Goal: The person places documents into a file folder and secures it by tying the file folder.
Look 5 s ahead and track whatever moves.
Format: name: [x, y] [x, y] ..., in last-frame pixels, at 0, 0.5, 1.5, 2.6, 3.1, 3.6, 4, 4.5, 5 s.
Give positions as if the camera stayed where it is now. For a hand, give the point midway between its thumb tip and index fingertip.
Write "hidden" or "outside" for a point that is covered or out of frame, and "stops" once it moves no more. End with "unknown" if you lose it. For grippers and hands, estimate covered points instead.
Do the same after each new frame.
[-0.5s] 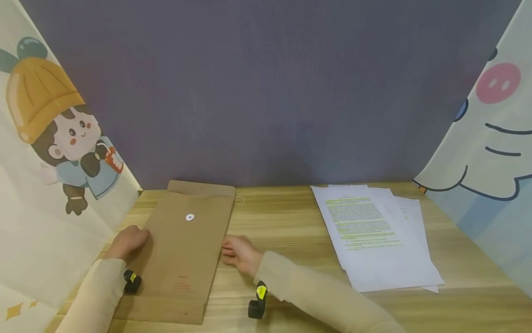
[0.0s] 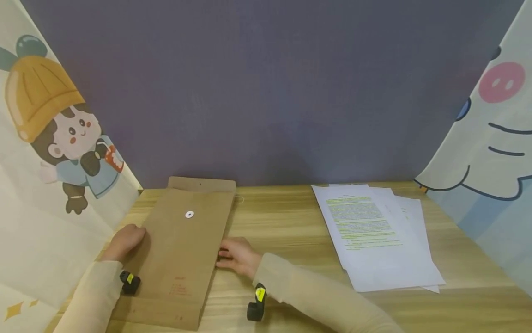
brown paper file envelope: [182, 243] [190, 238] [231, 233] [271, 204] [267, 205] [266, 206] [255, 205] [245, 220] [242, 234]
left hand: [138, 233] [150, 222] [189, 213] [206, 226] [205, 222] [208, 220] [195, 221] [182, 223] [178, 228]
right hand: [221, 246] [216, 244] [259, 247] [295, 231] [289, 233] [289, 232] [302, 235] [336, 210] [320, 224]

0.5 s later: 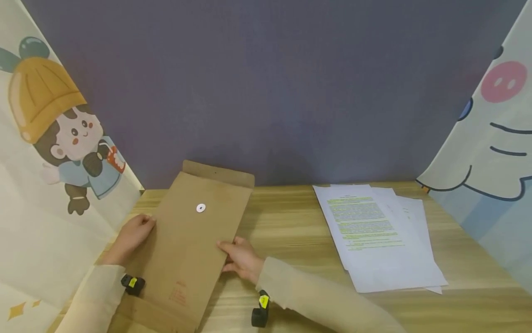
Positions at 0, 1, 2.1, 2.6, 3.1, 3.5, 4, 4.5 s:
brown paper file envelope: [191, 239] [233, 234] [273, 204] [269, 205] [268, 206] [257, 206] [247, 220] [244, 235]
left hand: [152, 222] [190, 213] [207, 226] [207, 222] [210, 221] [196, 221] [183, 224] [180, 229]
right hand: [218, 245] [260, 248] [297, 232] [291, 234] [290, 233] [303, 235] [338, 211] [322, 225]

